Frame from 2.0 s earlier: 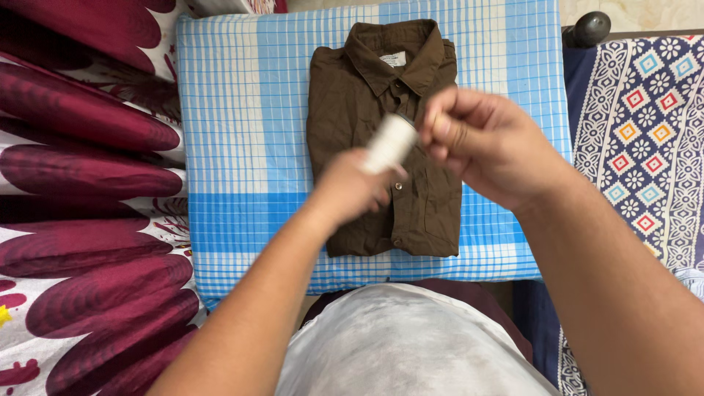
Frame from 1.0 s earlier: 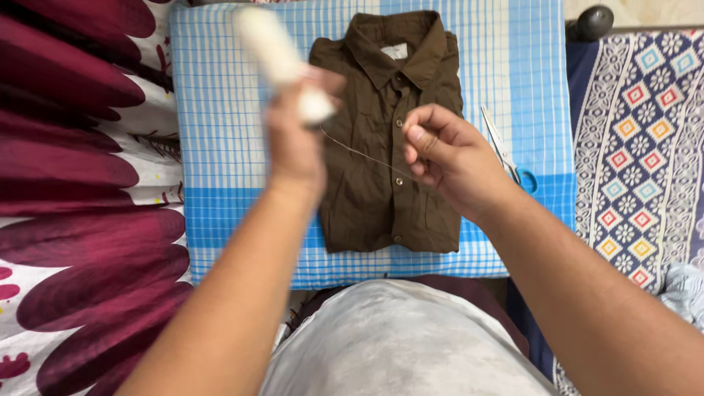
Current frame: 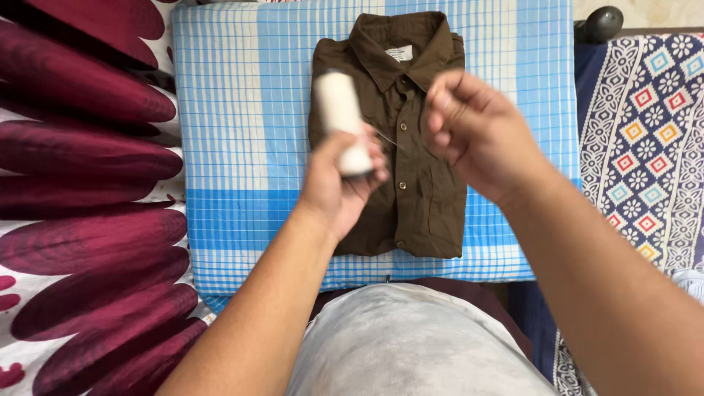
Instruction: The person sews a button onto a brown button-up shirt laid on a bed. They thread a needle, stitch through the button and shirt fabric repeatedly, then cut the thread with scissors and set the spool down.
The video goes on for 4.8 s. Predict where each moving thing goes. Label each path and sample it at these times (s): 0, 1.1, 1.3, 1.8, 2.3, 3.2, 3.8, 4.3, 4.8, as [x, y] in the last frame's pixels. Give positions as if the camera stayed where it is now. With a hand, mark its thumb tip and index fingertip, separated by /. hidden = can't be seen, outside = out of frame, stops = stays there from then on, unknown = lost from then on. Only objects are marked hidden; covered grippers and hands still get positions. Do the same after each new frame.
white thread spool: [343, 124] [313, 95] [238, 87] [377, 110] [434, 151] [392, 121] [404, 132] [381, 111] [390, 123]
left hand: [351, 132]/[368, 132] [292, 87]/[332, 121] [220, 73]/[255, 82] [380, 113]/[393, 116] [438, 161]/[455, 167] [420, 134]/[387, 79] [421, 142]/[429, 151] [361, 110]/[370, 82] [416, 128]/[420, 134]
right hand: [444, 95]/[441, 97] [474, 72]/[475, 73] [462, 103]/[461, 104] [444, 94]/[437, 91] [482, 71]/[481, 72] [416, 115]/[408, 112] [504, 10]/[507, 20] [440, 97]/[430, 98] [422, 106]/[420, 104]

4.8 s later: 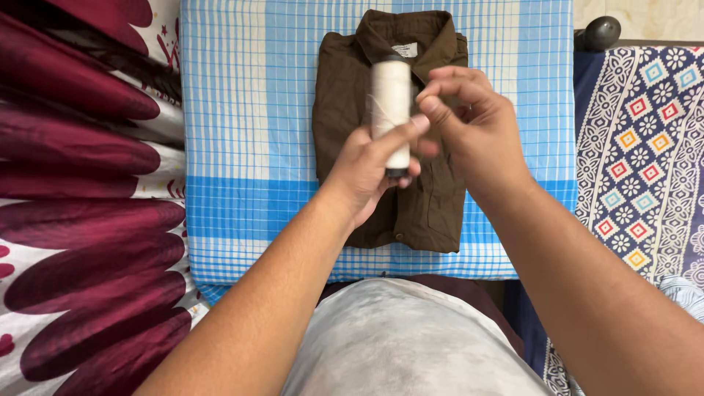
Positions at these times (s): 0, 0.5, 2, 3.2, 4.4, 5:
white thread spool: [393, 118] [397, 154] [439, 180] [370, 152] [378, 144] [377, 146]
blue-handled scissors: [506, 181] [506, 181] [506, 181] [510, 169] [411, 174] [410, 175]
left hand: [418, 123]/[422, 131] [420, 164]/[414, 170] [453, 209]/[450, 187] [370, 165]/[361, 142] [366, 149]/[375, 139] [363, 148]/[375, 140]
right hand: [425, 103]/[423, 101] [465, 62]/[460, 66] [501, 81]/[499, 83] [509, 204]/[524, 182] [438, 212]/[423, 179] [412, 205]/[406, 190]

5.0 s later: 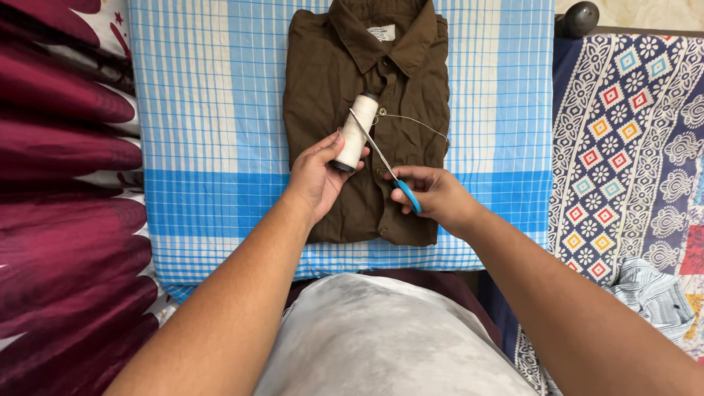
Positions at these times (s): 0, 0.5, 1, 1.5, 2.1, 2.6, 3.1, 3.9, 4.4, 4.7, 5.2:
white thread spool: [355, 133] [355, 133] [357, 133] [366, 132] [356, 120] [364, 120] [366, 118] [364, 131] [358, 116] [327, 139] [340, 137]
blue-handled scissors: [388, 166] [389, 163] [386, 173] [391, 158] [397, 150] [385, 139] [395, 127] [385, 149] [388, 150] [467, 106] [480, 113]
left hand: [340, 136]/[353, 127] [338, 136]/[352, 129] [340, 136]/[354, 129] [358, 142]/[362, 125] [363, 137]/[346, 110] [364, 143]/[356, 111] [365, 143]/[360, 107] [350, 136]/[356, 129] [331, 120]/[352, 123] [326, 145]/[323, 127] [357, 157]/[343, 144]
right hand: [391, 195]/[385, 178] [384, 193]/[376, 179] [384, 200]/[377, 186] [385, 182]/[381, 180] [392, 190]/[408, 158] [381, 174]/[390, 156] [393, 167]/[397, 144] [380, 178]/[375, 171] [379, 186]/[378, 170] [446, 140]/[470, 122] [464, 139]/[494, 134]

